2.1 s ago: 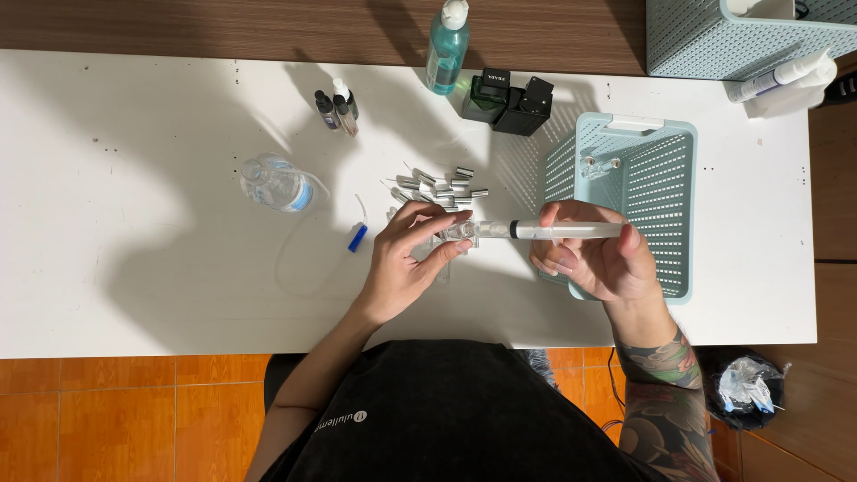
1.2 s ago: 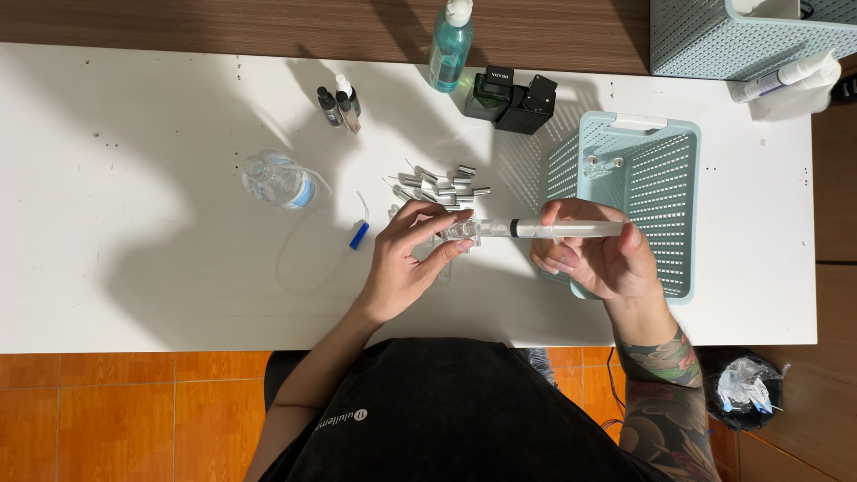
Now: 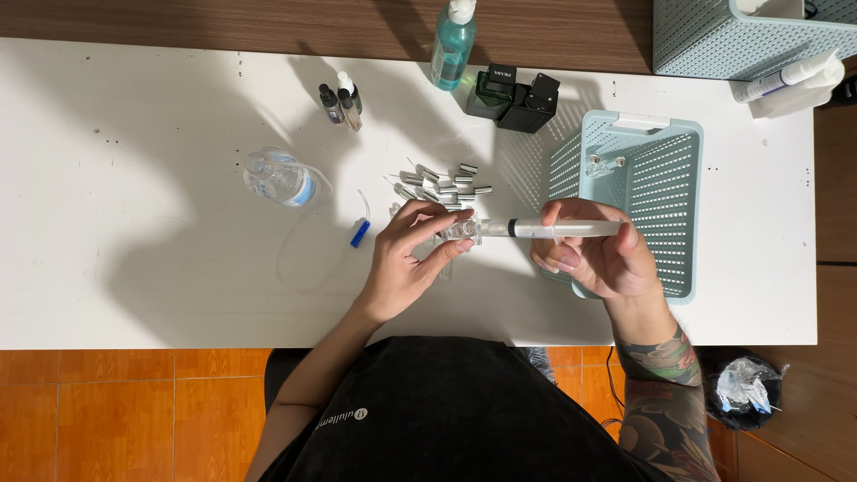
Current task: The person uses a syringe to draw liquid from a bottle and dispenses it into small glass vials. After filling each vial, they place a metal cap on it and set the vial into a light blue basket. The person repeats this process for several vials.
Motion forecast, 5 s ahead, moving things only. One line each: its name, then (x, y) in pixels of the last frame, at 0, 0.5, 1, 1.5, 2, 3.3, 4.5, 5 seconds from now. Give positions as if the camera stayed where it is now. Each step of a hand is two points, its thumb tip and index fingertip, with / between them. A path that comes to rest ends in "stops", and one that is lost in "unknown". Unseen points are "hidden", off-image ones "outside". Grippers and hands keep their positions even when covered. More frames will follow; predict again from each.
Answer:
clear plastic syringe: (545, 229) (542, 225) (537, 225) (536, 225) (535, 229) hidden (446, 255) (516, 240)
small clear glass vial: (455, 232) (456, 230) (455, 231) (455, 231) (455, 232) (380, 235) (398, 224) (395, 220)
left hand: (464, 240)/(466, 212) (463, 236)/(467, 208) (462, 238)/(465, 208) (462, 239)/(466, 209) (462, 239)/(465, 209) (389, 245)/(385, 226) (399, 231)/(401, 214) (402, 229)/(401, 209)
right hand: (629, 228)/(542, 219) (624, 223)/(541, 215) (614, 222)/(542, 215) (610, 222)/(545, 213) (605, 224)/(543, 215) (253, 127)/(226, 134) (431, 261)/(415, 241) (506, 274)/(501, 255)

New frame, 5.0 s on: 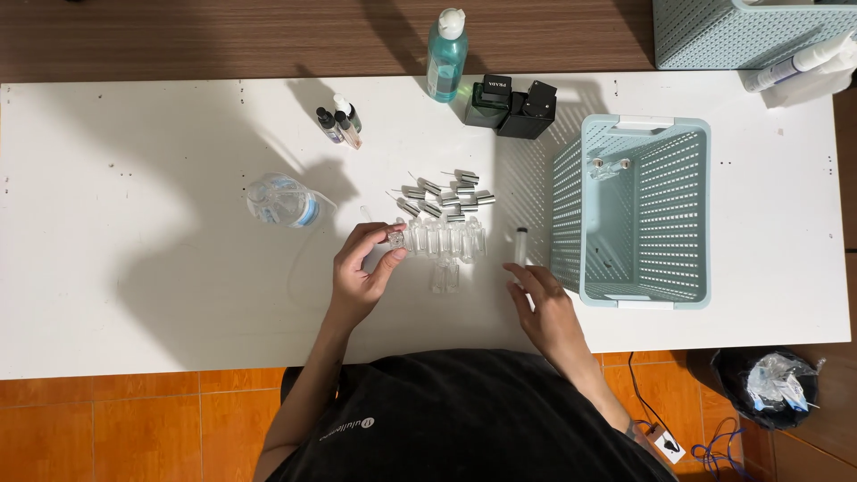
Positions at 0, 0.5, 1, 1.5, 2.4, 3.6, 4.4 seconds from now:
small clear glass vial: (395, 240) (397, 238) (395, 238) (397, 236) (417, 245) (425, 248) (436, 252)
silver metal spray cap: (485, 199) (485, 199) (485, 199) (496, 197) (479, 223) (454, 235) (452, 248)
left hand: (403, 248)/(401, 228) (405, 249)/(401, 228) (402, 247)/(397, 230) (406, 247)/(402, 227) (431, 251)/(431, 229) (445, 249)/(444, 225) (452, 254)/(453, 230)
right hand: (512, 285)/(505, 267) (516, 286)/(510, 266) (511, 226)/(504, 210) (498, 207)/(497, 194) (491, 226)/(480, 209) (465, 236)/(453, 220) (457, 254)/(454, 236)

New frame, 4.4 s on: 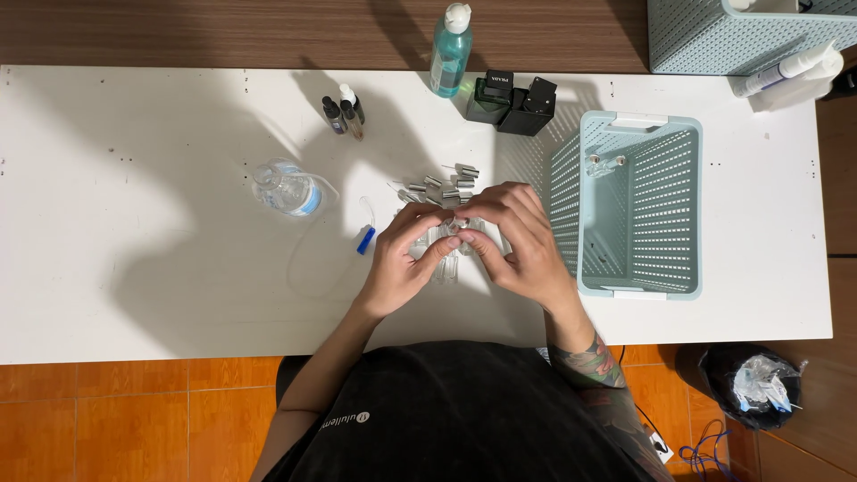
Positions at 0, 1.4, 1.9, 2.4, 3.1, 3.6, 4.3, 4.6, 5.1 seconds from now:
small clear glass vial: (441, 232) (461, 245) (629, 200) (639, 164) (632, 166) stops
silver metal spray cap: (458, 225) (488, 239) (652, 200) (634, 178) (619, 161) stops
left hand: (455, 236)/(457, 212) (462, 252)/(463, 235) (451, 250)/(447, 218) (424, 242)/(421, 221) (409, 241)/(410, 224) (415, 238)/(417, 215) (363, 382)/(375, 377) (353, 365)/(335, 377) (338, 312)/(334, 315)
right hand: (462, 232)/(460, 214) (483, 243)/(472, 228) (627, 209)/(641, 190) (642, 164)/(644, 161) (626, 192)/(637, 170) (561, 279)/(586, 227) (523, 373)/(529, 382) (520, 371)/(529, 379) (536, 322)/(537, 317)

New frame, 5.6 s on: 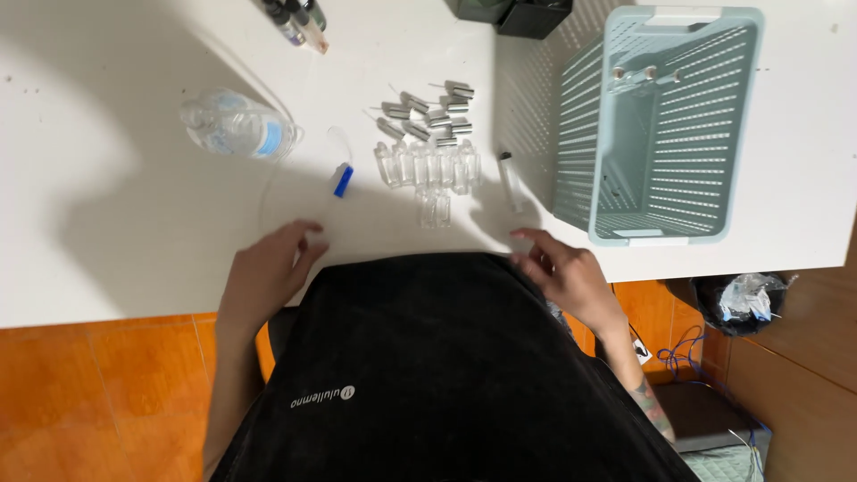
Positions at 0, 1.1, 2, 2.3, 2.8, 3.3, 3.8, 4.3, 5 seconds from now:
clear tube with blue roller clamp: (343, 179) (369, 206) (370, 202) (368, 204) (365, 212) (364, 206) (368, 210) (316, 204) (322, 179)
left hand: (324, 246)/(318, 232) (383, 211)/(366, 197) (372, 209)/(374, 194) (371, 208)/(369, 196) (371, 213)/(367, 198) (355, 218)/(358, 193) (357, 230)/(354, 193) (315, 212)/(312, 190) (338, 183)/(319, 167)
right hand: (518, 262)/(516, 237) (371, 193)/(369, 185) (385, 179)/(368, 174) (384, 183)/(370, 173) (383, 191)/(374, 180) (388, 179)/(381, 162) (397, 178)/(393, 163) (409, 191)/(406, 167) (502, 196)/(521, 171)

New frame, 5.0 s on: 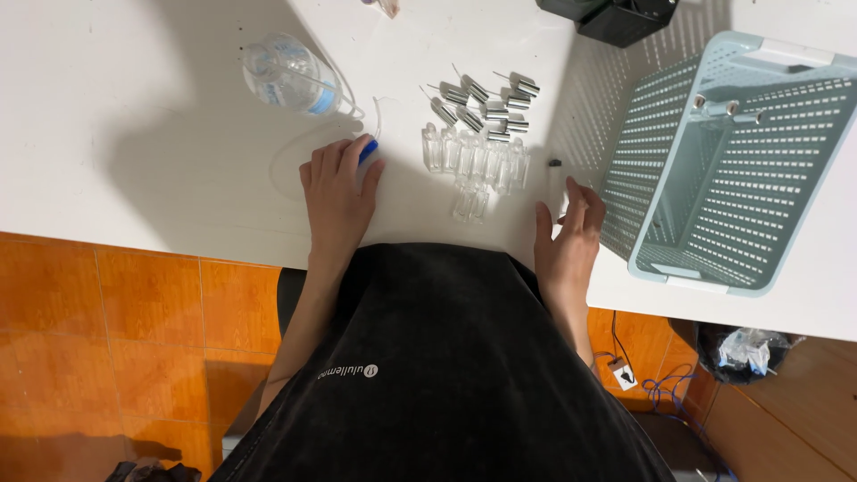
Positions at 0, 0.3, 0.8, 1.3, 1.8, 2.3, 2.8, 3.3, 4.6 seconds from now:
clear plastic syringe: (554, 190) (558, 197) (559, 191) (569, 193) (560, 195) (546, 209) (512, 224) (525, 219) (515, 155)
clear tube with blue roller clamp: (366, 151) (370, 155) (368, 159) (367, 169) (373, 165) (385, 192) (414, 216) (422, 213) hidden
left hand: (382, 159)/(366, 139) (373, 157)/(371, 146) (372, 164)/(369, 148) (440, 194)/(427, 180) (392, 149)/(373, 153) (411, 183)/(422, 166) (452, 210)/(454, 202) (457, 208)/(460, 200) (488, 179)/(471, 164)
right hand: (544, 206)/(569, 184) (553, 201)/(567, 187) (558, 196)/(568, 175) (566, 204)/(576, 187) (559, 204)/(566, 188) (541, 209)/(538, 187) (501, 226)/(503, 200) (516, 223)/(516, 198) (491, 176)/(517, 142)

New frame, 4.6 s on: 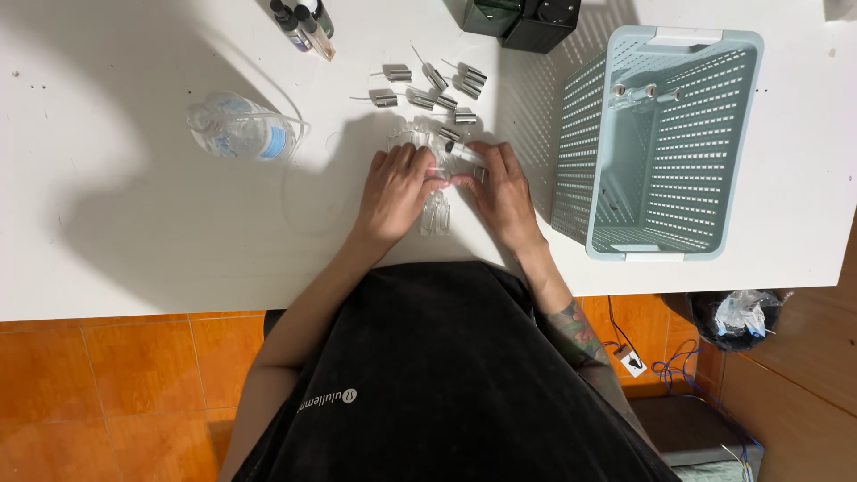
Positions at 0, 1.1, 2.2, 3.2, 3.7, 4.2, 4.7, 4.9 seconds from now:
clear plastic syringe: (467, 155) (498, 170) (466, 205) (462, 225) (470, 222) (480, 224) (488, 232) (487, 237)
clear tube with blue roller clamp: hidden (446, 189) (383, 209) (387, 230) (393, 222) (403, 223) (383, 241) (381, 250)
left hand: (448, 182)/(428, 170) (461, 198)/(442, 183) (401, 202)/(410, 198) (412, 224)/(417, 218) (414, 216)/(420, 213) (427, 216)/(434, 211) (440, 235)/(443, 227) (440, 236)/(444, 231)
right hand: (449, 179)/(468, 143) (474, 192)/(496, 158) (471, 211)/(468, 195) (471, 229)/(457, 216) (482, 225)/(469, 211) (494, 230)/(482, 212) (504, 233)/(494, 232) (504, 234)/(491, 236)

